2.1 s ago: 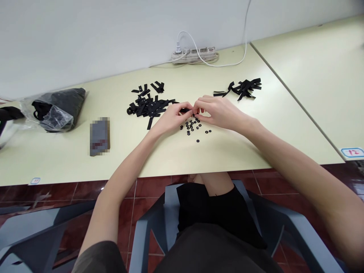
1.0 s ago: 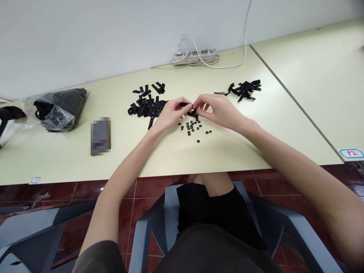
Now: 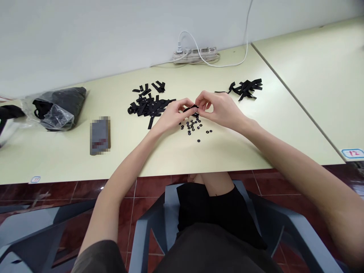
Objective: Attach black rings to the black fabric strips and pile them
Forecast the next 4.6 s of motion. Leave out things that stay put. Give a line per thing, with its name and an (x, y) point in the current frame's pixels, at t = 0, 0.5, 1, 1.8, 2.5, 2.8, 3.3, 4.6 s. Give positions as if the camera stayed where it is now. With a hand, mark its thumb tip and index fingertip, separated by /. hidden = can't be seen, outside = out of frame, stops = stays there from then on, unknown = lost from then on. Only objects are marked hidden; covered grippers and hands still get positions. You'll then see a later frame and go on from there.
left hand: (197, 110)/(195, 112) (196, 106)/(192, 110) (196, 105)/(195, 105) (196, 106)/(193, 106) stops

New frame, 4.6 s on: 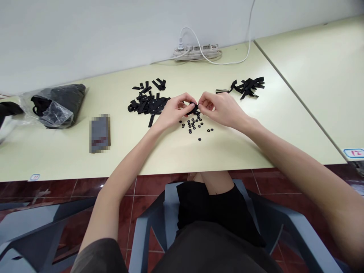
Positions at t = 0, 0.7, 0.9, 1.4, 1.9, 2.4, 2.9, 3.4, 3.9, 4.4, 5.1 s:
black fabric strip: (196, 107) (196, 109) (196, 107) (197, 104) (196, 100) (191, 117) (191, 119) (215, 85) (234, 85) hidden hidden
black fabric strip: (195, 112) (195, 112) (195, 112) (195, 112) (195, 112) (195, 112) (195, 112) (195, 112) (195, 112) (191, 112) (197, 101)
left hand: (195, 106)/(196, 107) (194, 109)/(196, 109) (195, 107)/(194, 108) (195, 105)/(194, 106) (198, 107)/(196, 106) (182, 104)/(187, 102) (177, 103)/(182, 102) (170, 103)/(172, 100) (172, 102)/(175, 99) (191, 112)/(191, 113) (196, 103)/(193, 105)
right hand: (197, 107)/(197, 108) (198, 110)/(198, 112) (198, 107)/(199, 109) (195, 109)/(196, 106) (194, 105)/(198, 107) (195, 119)/(200, 121) (195, 120)/(199, 122) (212, 88)/(214, 88) (223, 84)/(222, 85) (201, 107)/(198, 109) (193, 105)/(193, 102)

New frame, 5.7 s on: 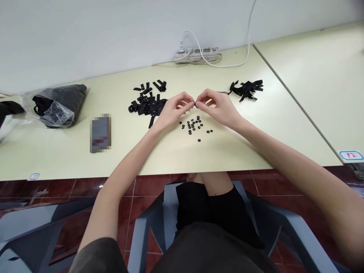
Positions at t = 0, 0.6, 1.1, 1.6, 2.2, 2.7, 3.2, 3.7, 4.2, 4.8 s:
left hand: (198, 103)/(193, 106) (199, 104)/(194, 105) (197, 106)/(195, 106) (201, 110)/(194, 107) (198, 103)/(192, 108) (200, 102)/(191, 108) (199, 104)/(193, 109) (199, 100)/(195, 113) (197, 95)/(193, 112) (200, 108)/(194, 110)
right hand: (193, 102)/(196, 105) (191, 108)/(196, 106) (193, 109)/(194, 112) (192, 106)/(197, 109) (191, 106)/(196, 111) (192, 102)/(199, 113) (194, 98)/(201, 109) (196, 96)/(200, 101) (193, 102)/(199, 106) (192, 106)/(198, 106)

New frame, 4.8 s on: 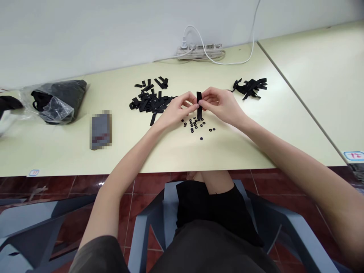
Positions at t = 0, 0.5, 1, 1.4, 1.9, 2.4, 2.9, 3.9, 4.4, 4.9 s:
right hand: (195, 103)/(200, 103) (194, 104)/(200, 101) (193, 103)/(200, 101) (194, 104)/(200, 102) (193, 104)/(198, 99) (193, 104)/(198, 104) (196, 104)/(200, 106) (199, 106)/(201, 109) stops

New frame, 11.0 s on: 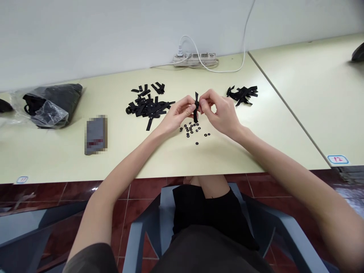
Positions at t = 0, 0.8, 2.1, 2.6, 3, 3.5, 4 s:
black fabric strip: (196, 107) (194, 115) (189, 115) (189, 118) (185, 119) stops
left hand: (201, 104)/(195, 112) (198, 109)/(192, 118) (195, 107)/(188, 116) (197, 110)/(191, 117) (194, 114)/(190, 115) stops
right hand: (198, 101)/(196, 104) (196, 107)/(198, 113) (197, 109)/(193, 112) (194, 113)/(194, 116) (195, 118)/(193, 122) (198, 117)/(193, 121) (199, 114)/(194, 119)

